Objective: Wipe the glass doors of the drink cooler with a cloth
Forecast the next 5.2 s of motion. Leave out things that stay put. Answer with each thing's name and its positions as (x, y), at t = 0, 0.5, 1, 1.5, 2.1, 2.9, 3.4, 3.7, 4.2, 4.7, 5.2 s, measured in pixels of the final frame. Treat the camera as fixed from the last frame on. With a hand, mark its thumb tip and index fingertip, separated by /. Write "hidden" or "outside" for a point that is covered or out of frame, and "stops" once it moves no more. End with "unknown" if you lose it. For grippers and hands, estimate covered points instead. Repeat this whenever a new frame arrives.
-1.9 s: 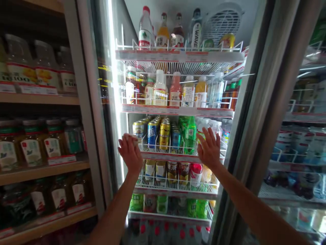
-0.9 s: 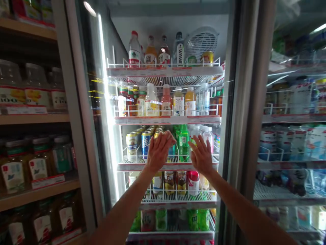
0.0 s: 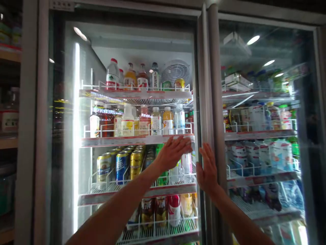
small crumpled beige cloth: (184, 143) (179, 87) (175, 87) (139, 84) (64, 92) (61, 102) (99, 118) (94, 119) (121, 132) (89, 129) (139, 147)
left hand: (182, 151)/(192, 144) (181, 100)/(185, 90) (174, 93)/(178, 82) (137, 91)/(138, 79) (81, 96)/(71, 85) (80, 107)/(71, 95) (96, 127)/(96, 114) (100, 129)/(98, 116) (118, 140)/(122, 127) (104, 140)/(96, 127) (134, 155)/(138, 143)
right hand: (197, 162)/(200, 149) (192, 135)/(196, 119) (190, 118)/(194, 101) (166, 103)/(166, 87) (155, 98)/(155, 86) (157, 109)/(155, 98) (158, 115)/(157, 106) (157, 121)/(157, 112) (159, 131)/(155, 121) (158, 140)/(155, 129) (159, 143)/(155, 131)

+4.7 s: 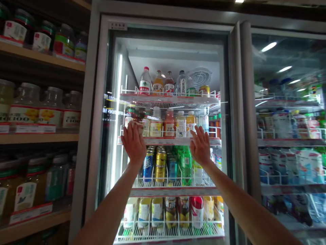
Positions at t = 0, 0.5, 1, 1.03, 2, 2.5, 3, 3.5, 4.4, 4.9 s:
small crumpled beige cloth: (136, 127) (176, 146) (163, 149) (155, 146) (191, 168) (195, 171) (216, 145) (192, 159) (193, 164) (211, 157)
left hand: (147, 138)/(142, 126) (171, 153)/(176, 142) (162, 158)/(164, 146) (160, 156)/(160, 144) (156, 167)/(149, 155) (156, 171)/(151, 160) (156, 171)/(151, 161) unknown
right hand: (193, 141)/(190, 130) (193, 143)/(190, 133) (193, 145)/(190, 135) (193, 145)/(190, 135) (197, 170)/(192, 163) (203, 175)/(198, 167) (217, 162)/(216, 151) (200, 169)/(199, 159) (194, 175)/(194, 162) (199, 171)/(209, 159)

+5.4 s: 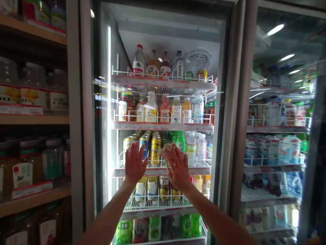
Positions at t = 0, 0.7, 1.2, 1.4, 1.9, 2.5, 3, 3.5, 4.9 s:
small crumpled beige cloth: (168, 151) (139, 149) (104, 172) (116, 136) (163, 137) (212, 113) (169, 115) (205, 103) (157, 112)
left hand: (147, 156)/(143, 145) (110, 170)/(107, 157) (88, 176)/(84, 163) (94, 169)/(90, 156) (132, 138)/(128, 126) (140, 129)/(134, 116) (140, 129)/(133, 116) (140, 130)/(134, 117) (129, 141)/(123, 129)
right hand: (173, 161)/(171, 149) (144, 162)/(137, 148) (115, 171)/(97, 167) (125, 152)/(113, 140) (174, 139)/(167, 129) (206, 125)/(214, 113) (181, 123)/(176, 110) (198, 112)/(202, 99) (159, 125)/(152, 112)

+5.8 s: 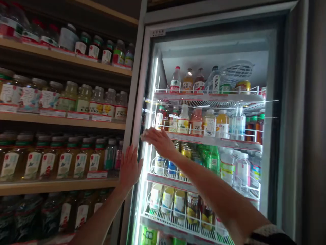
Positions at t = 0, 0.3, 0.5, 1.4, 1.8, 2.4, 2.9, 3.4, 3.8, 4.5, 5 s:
small crumpled beige cloth: (147, 135) (170, 136) (180, 161) (226, 151) (240, 158) (254, 176) (208, 174) (176, 177) (157, 169) (174, 174) (222, 201)
left hand: (141, 159)/(137, 147) (143, 159)/(139, 147) (157, 156)/(154, 144) (175, 165)/(173, 152) unknown
right hand: (154, 143)/(144, 138) (175, 150)/(165, 142) (190, 163)/(179, 156) (226, 170)/(219, 158) (241, 177)/(237, 165) (259, 190)/(255, 178) (216, 188)/(208, 176) (182, 188)/(173, 178) (164, 182)/(154, 174) (183, 192)/(171, 183) (231, 199)/(217, 189)

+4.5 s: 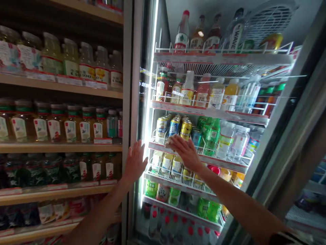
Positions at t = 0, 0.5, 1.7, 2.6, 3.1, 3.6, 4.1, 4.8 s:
small crumpled beige cloth: (172, 143) (214, 164) (240, 130) (194, 123) (176, 144) (183, 120) (175, 119) (154, 113)
left hand: (146, 157)/(145, 144) (180, 157)/(181, 143) (176, 137)/(173, 124) (164, 136)/(164, 123) (165, 138)/(164, 125) (194, 127)/(193, 115) (182, 128)/(179, 114) (164, 121)/(164, 108)
right hand: (179, 157)/(169, 149) (222, 164)/(212, 155) (237, 140)/(238, 126) (200, 134)/(193, 124) (186, 143)/(178, 137) (194, 137)/(194, 123) (226, 131)/(231, 118) (229, 131)/(232, 118)

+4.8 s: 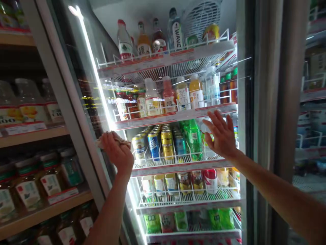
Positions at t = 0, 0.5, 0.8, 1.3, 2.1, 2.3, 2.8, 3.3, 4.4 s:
small crumpled beige cloth: (112, 141) (132, 130) (106, 131) (145, 122) (167, 124) (130, 111) (148, 107) (180, 123) (220, 125)
left hand: (131, 145)/(124, 130) (146, 139)/(137, 124) (134, 133)/(121, 120) (153, 133)/(148, 118) (170, 136)/(169, 121) (152, 122)/(145, 106) (162, 122)/(158, 106) (180, 133)/(184, 118) (219, 136)/(227, 123)
right hand: (206, 133)/(203, 119) (207, 133)/(203, 120) (207, 133)/(203, 120) (208, 132)/(203, 121) (209, 131)/(202, 121) (209, 131)/(202, 122) (209, 131)/(203, 120) (210, 130)/(206, 117) (244, 127)/(247, 109)

